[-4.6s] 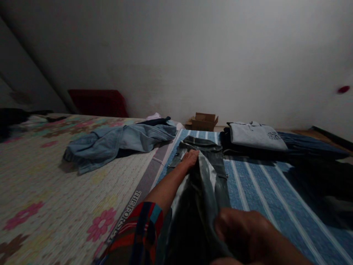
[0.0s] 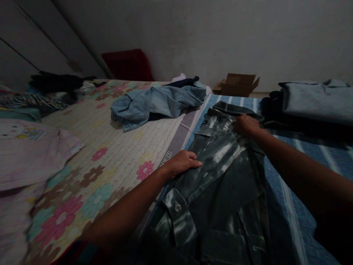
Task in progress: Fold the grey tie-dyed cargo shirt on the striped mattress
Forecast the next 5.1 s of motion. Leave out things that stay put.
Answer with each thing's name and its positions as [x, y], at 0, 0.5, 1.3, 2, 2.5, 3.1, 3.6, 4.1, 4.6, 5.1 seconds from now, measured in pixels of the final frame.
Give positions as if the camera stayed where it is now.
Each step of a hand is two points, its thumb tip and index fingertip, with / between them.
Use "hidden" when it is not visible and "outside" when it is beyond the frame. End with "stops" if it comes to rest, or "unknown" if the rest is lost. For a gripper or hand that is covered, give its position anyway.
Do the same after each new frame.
grey tie-dyed cargo shirt: [222, 168] [220, 173] [217, 166] [220, 169] [220, 167] [219, 171] [218, 170] [217, 175] [215, 176] [219, 178]
left hand: [204, 165]/[195, 166] [201, 168]/[194, 169] [189, 170]/[188, 169] [239, 142]/[242, 140] [236, 142]/[239, 136] [236, 143]/[239, 137] [236, 146]/[239, 138] [226, 150]/[229, 147] [217, 149]/[220, 149] [218, 176]/[211, 171]

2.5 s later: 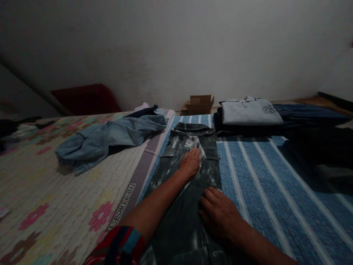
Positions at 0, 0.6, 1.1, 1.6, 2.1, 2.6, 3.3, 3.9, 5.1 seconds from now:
grey tie-dyed cargo shirt: [186, 188] [187, 191] [189, 190] [186, 196] [185, 198] [187, 199] [189, 195] [190, 198] [188, 200]
left hand: [199, 158]/[200, 152] [199, 159]/[202, 152] [200, 162]/[202, 153] [190, 169]/[193, 164] [182, 170]/[185, 169] [184, 198]/[178, 195] [183, 199]/[183, 199] [184, 199]/[183, 198] [180, 197]/[181, 196]
right hand: [202, 209]/[201, 208] [198, 193]/[198, 193] [197, 196]/[204, 176] [195, 191]/[201, 174] [190, 190]/[199, 172] [194, 189]/[197, 174] [205, 217]/[200, 218] [205, 218]/[204, 221] [203, 220]/[203, 223]

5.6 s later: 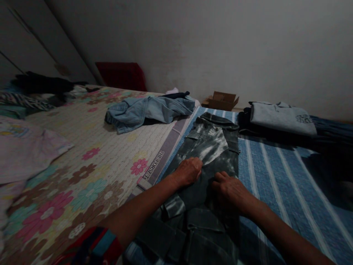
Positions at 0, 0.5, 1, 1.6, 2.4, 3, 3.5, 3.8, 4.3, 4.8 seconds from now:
left hand: [199, 169]/[199, 169] [201, 170]/[199, 170] [201, 172]/[199, 172] [175, 175]/[174, 176] [174, 179]/[174, 174] [168, 172]/[170, 175] [193, 186]/[198, 175] [194, 189]/[198, 175] [197, 191]/[197, 175] [196, 192]/[198, 175]
right hand: [217, 191]/[215, 192] [219, 191]/[216, 193] [220, 192]/[217, 195] [220, 192]/[217, 197] [214, 172]/[211, 174] [214, 176]/[211, 170] [214, 177]/[211, 165] [214, 177]/[212, 168] [222, 182]/[220, 179] [222, 181]/[218, 176]

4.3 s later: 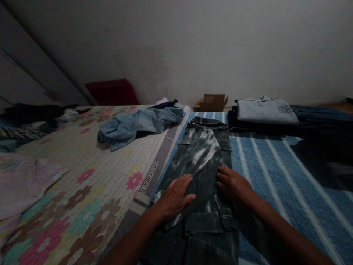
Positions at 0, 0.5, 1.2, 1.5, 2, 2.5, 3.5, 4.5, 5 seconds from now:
left hand: [194, 197]/[193, 180] [193, 198]/[194, 180] [191, 198]/[193, 183] [188, 209]/[187, 189] [193, 218]/[186, 189] [191, 215]/[189, 192] [195, 184]/[194, 182] [189, 182]/[191, 178] [186, 191]/[188, 187]
right hand: [218, 183]/[216, 181] [217, 182]/[213, 178] [204, 187]/[204, 171] [205, 188]/[205, 172] [206, 189]/[205, 173] [206, 189]/[204, 172] [205, 187]/[205, 170] [203, 188]/[204, 171] [202, 191]/[201, 174]

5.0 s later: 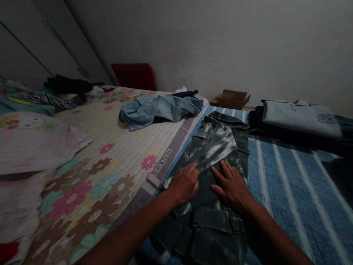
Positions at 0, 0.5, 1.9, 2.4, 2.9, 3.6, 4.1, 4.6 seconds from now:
left hand: [195, 182]/[199, 179] [184, 191]/[186, 187] [183, 182]/[188, 183] [184, 182]/[187, 184] [193, 184]/[196, 181] [192, 184]/[194, 182] [191, 183]/[192, 185] [191, 185]/[194, 185]
right hand: [211, 186]/[212, 168] [213, 186]/[213, 169] [206, 197]/[200, 181] [202, 200]/[199, 183] [197, 206]/[197, 184] [196, 210]/[196, 185] stops

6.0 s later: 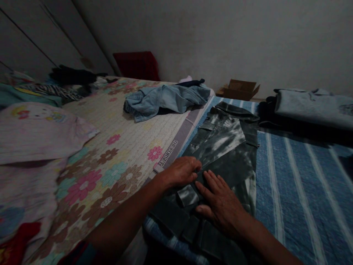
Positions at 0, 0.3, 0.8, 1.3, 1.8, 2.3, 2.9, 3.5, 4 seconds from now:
left hand: [194, 176]/[197, 175] [194, 175]/[197, 178] [197, 175]/[198, 176] [194, 175]/[194, 177] [189, 182]/[189, 179] [193, 178]/[196, 179] [193, 179]/[195, 181] [196, 173]/[198, 176] [201, 178]/[205, 164]
right hand: [196, 211]/[196, 183] [195, 210]/[196, 183] [195, 211]/[193, 183] [193, 210]/[192, 183] [193, 211]/[194, 184] [193, 210]/[193, 181] [202, 185]/[202, 170] [202, 184]/[200, 165] [210, 173]/[204, 164]

